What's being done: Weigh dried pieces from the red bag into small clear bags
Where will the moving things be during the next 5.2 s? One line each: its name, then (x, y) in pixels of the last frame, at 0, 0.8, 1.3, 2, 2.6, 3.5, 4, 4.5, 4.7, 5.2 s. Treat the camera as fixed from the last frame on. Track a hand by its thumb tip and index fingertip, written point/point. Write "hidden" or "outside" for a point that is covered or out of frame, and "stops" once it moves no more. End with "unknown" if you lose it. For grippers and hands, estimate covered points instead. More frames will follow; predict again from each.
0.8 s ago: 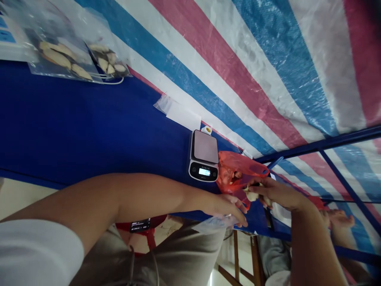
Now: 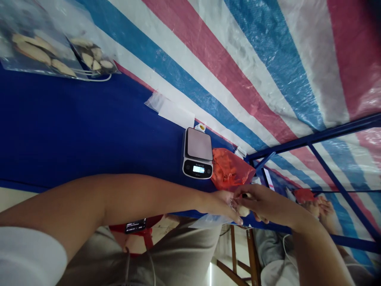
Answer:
small clear zip bag: (211, 221) (210, 221) (212, 221) (228, 201) (231, 167) (203, 149) stops
handful of pale dried slices: (243, 210) (207, 223) (210, 220) (218, 200) (214, 168) (201, 144) stops
dark-edged dried slice: hidden hidden hidden hidden hidden (222, 181) (223, 190) (224, 192) (222, 192) (219, 189)
left hand: (244, 234)/(241, 214) (238, 229)/(242, 217) (240, 225)/(246, 210) (249, 182)/(251, 190) (227, 166)/(229, 155) (184, 116)/(171, 119) (185, 117)/(176, 125) (178, 114)/(173, 126) (179, 115)/(175, 127) (173, 120)/(174, 124)
right hand: (236, 199)/(237, 206) (232, 202)/(231, 204) (236, 187)/(240, 197) (251, 206)/(256, 214) (256, 168)/(257, 179) (228, 172)/(226, 174) (220, 187)/(220, 183) (223, 192)/(228, 192) (223, 194)/(227, 194) (223, 193)/(223, 193)

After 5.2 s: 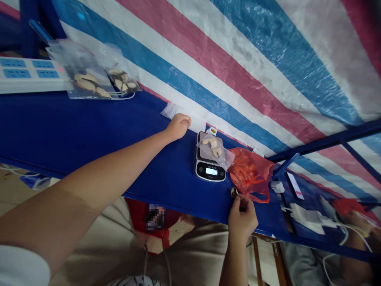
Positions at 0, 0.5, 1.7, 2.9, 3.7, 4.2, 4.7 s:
dark-edged dried slice: (234, 192) (233, 193) (233, 192) (233, 193) (233, 192) (233, 192) (232, 168)
left hand: (186, 125)/(186, 129) (187, 127)/(188, 130) (191, 120)/(186, 131) (196, 122)/(196, 123) (197, 123)/(196, 126) (196, 124)/(196, 126) (201, 129)/(199, 130)
right hand: (238, 196)/(238, 196) (237, 196)/(237, 196) (237, 196)/(237, 196) (237, 196)/(237, 196) (237, 196)/(237, 196) (237, 195)/(237, 195) (237, 169)/(236, 170)

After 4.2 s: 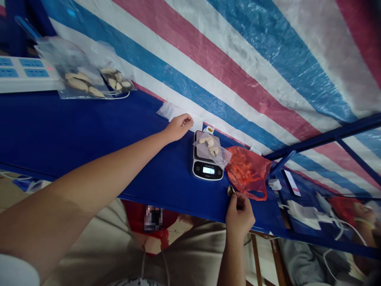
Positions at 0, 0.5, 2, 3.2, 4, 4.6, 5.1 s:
dark-edged dried slice: (230, 191) (228, 167) (215, 150) stops
right hand: (235, 194)/(235, 194) (234, 168)/(233, 168) (257, 167)/(259, 172) (234, 167)/(234, 167) (242, 169)/(242, 171) (241, 172)/(241, 173) (244, 170)/(242, 174)

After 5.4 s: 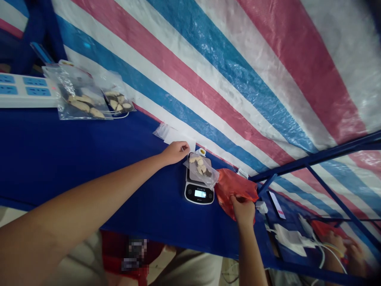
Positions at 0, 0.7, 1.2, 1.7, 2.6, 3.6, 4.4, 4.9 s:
pale dried slice: hidden hidden hidden hidden (229, 214) (223, 213) (225, 191) (220, 178)
right hand: (232, 195)/(232, 199) (236, 194)/(235, 191) (234, 195)/(233, 193) (234, 196)/(236, 197) (232, 215)/(232, 214) (225, 214)/(225, 210) (224, 190)/(227, 192) (216, 178)/(219, 178)

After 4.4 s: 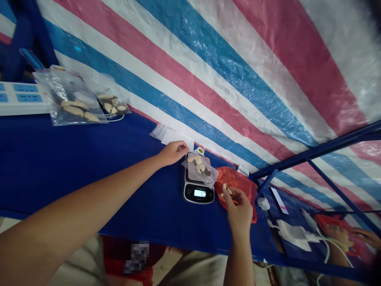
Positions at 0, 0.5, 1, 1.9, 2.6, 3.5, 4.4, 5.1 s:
small clear zip bag: (201, 169) (202, 170) (201, 168) (200, 168) (205, 171) (205, 175) (203, 170) (201, 170)
dark-edged dried slice: (207, 172) (208, 173) (207, 169) (207, 169) (206, 170) (220, 190) (249, 219) (264, 182)
pale dried slice: (226, 189) (220, 176) (205, 172) (205, 173) (205, 172) (220, 191) (247, 215) (263, 192)
left hand: (190, 150)/(187, 153) (192, 156)/(189, 155) (192, 157)/(190, 156) (188, 146)/(186, 149) (200, 164)/(205, 162) (201, 171)/(206, 170) (196, 153)/(199, 150) (185, 144)/(187, 144)
right hand: (224, 188)/(227, 190) (216, 176)/(219, 176) (212, 175)/(211, 174) (226, 189)/(220, 194) (213, 190)/(211, 179) (213, 182)/(214, 182) (247, 220)/(249, 220) (267, 190)/(266, 189)

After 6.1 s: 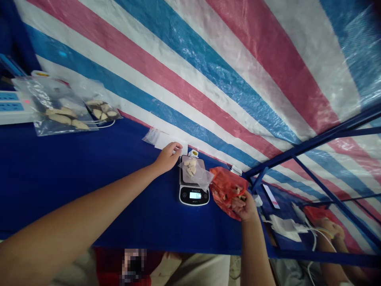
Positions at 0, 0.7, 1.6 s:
small pale dried slice: hidden (231, 208) (215, 185)

